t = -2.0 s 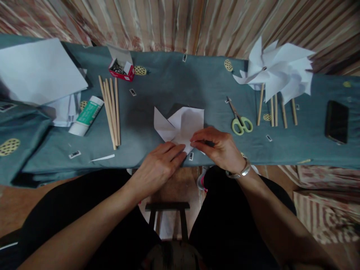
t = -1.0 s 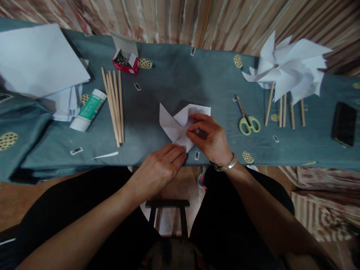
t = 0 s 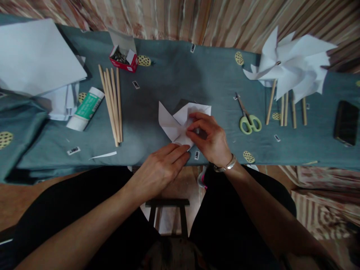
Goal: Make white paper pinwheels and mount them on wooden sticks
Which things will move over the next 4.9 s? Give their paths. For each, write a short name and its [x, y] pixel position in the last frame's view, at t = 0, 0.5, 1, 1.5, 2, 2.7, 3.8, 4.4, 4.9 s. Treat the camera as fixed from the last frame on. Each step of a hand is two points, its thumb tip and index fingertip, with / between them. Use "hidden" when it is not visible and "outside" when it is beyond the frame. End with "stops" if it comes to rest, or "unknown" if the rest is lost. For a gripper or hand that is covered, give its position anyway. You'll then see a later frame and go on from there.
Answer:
left hand: [185, 163]/[190, 156] [185, 163]/[189, 156] [185, 162]/[190, 154] [186, 159]/[190, 152] [179, 152]/[187, 146] [186, 151]/[183, 145] [181, 153]/[180, 153] [179, 152]/[185, 147] [179, 152]/[185, 148]
right hand: [190, 132]/[187, 133] [191, 133]/[182, 133] [193, 137]/[181, 135] [197, 137]/[183, 133] [205, 107]/[200, 95] [215, 133]/[205, 129] [195, 139]/[195, 138] [188, 132]/[187, 133] [189, 131]/[185, 131]

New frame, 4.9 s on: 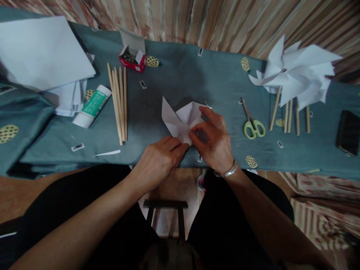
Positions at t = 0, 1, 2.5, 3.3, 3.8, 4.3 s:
left hand: [183, 153]/[188, 149] [185, 154]/[187, 152] [179, 147]/[182, 141] [170, 131]/[163, 120] [179, 125]/[184, 123] [192, 131]/[182, 121]
right hand: [193, 133]/[190, 132] [193, 135]/[190, 134] [193, 145]/[183, 131] [194, 133]/[181, 130] [197, 137]/[184, 130] [190, 146]/[182, 127]

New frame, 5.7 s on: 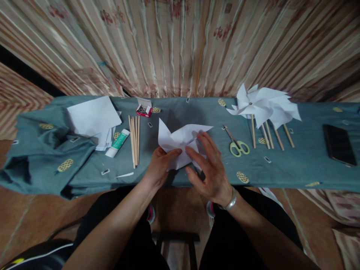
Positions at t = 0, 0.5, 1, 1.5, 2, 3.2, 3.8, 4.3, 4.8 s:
white paper pinwheel: [182, 146] [188, 146] [187, 147] [188, 145] [186, 137] [138, 116] [82, 112] [94, 108] [93, 110]
pair of wooden sticks: [137, 140] [137, 140] [137, 140] [137, 140] [137, 140] [137, 140] [138, 144] [148, 145] [150, 146]
left hand: [185, 150]/[182, 145] [192, 151]/[188, 145] [191, 150]/[186, 140] [190, 148]/[186, 144] [187, 140]/[183, 136] [138, 117]/[139, 114] [84, 115]/[80, 113] [95, 110]/[94, 109] [95, 111]/[90, 108]
right hand: [190, 168]/[186, 148] [193, 151]/[193, 137] [189, 150]/[191, 141] [188, 148]/[190, 142] [192, 138]/[193, 130] [161, 144]/[160, 144] [133, 148]/[139, 140] [142, 143]/[143, 142] [144, 137]/[146, 138]

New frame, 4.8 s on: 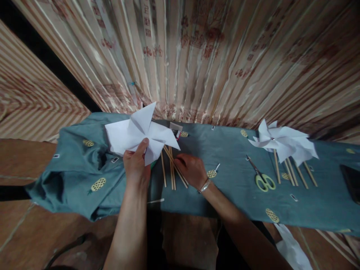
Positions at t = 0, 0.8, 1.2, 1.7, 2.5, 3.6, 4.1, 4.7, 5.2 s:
white paper pinwheel: [147, 137] [144, 136] [146, 137] [150, 137] [153, 139] [188, 145] [222, 158] [230, 164] [233, 167]
pair of wooden sticks: [176, 167] [184, 164] stops
metal thumbtack: hidden hidden hidden hidden hidden [223, 166] [255, 175] [235, 175] [236, 173]
left hand: [151, 138]/[144, 134] [146, 139]/[139, 133] [149, 140]/[143, 137] [154, 139]/[148, 137] [157, 141]/[150, 138] [192, 147]/[185, 144] [226, 161]/[218, 157] [233, 168]/[228, 165] [235, 171]/[231, 168]
right hand: [176, 160]/[176, 160] [172, 133]/[172, 133] stops

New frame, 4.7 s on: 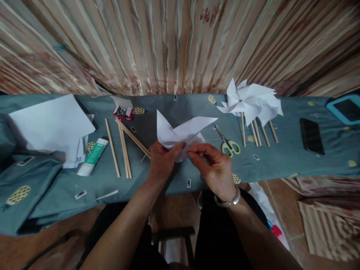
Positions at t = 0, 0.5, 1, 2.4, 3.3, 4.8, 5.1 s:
white paper pinwheel: [183, 139] [185, 143] [186, 143] [164, 133] [188, 142] [189, 145] [188, 145]
metal thumbtack: [187, 151] [189, 149] [189, 149] [200, 154] [190, 149] stops
left hand: [186, 143]/[182, 140] [187, 146]/[183, 143] [189, 148]/[184, 145] [166, 137]/[161, 132] [191, 147]/[185, 141] [193, 152]/[188, 144] [194, 153]/[187, 144]
right hand: [190, 154]/[189, 151] [192, 152]/[193, 149] [191, 152]/[195, 151] [201, 154]/[200, 153] [193, 153]/[193, 155] stops

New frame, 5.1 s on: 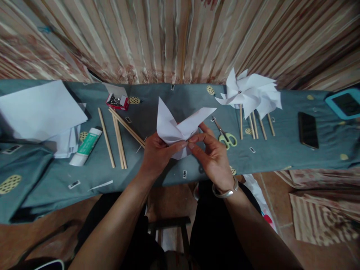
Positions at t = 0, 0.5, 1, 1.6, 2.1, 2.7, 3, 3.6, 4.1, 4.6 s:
right hand: [189, 144]/[189, 144] [188, 143]/[202, 118] [185, 144]/[203, 118] [185, 145]/[195, 125] [185, 144]/[194, 126] [184, 145]/[193, 126] [184, 145]/[192, 128] [183, 145]/[190, 132] stops

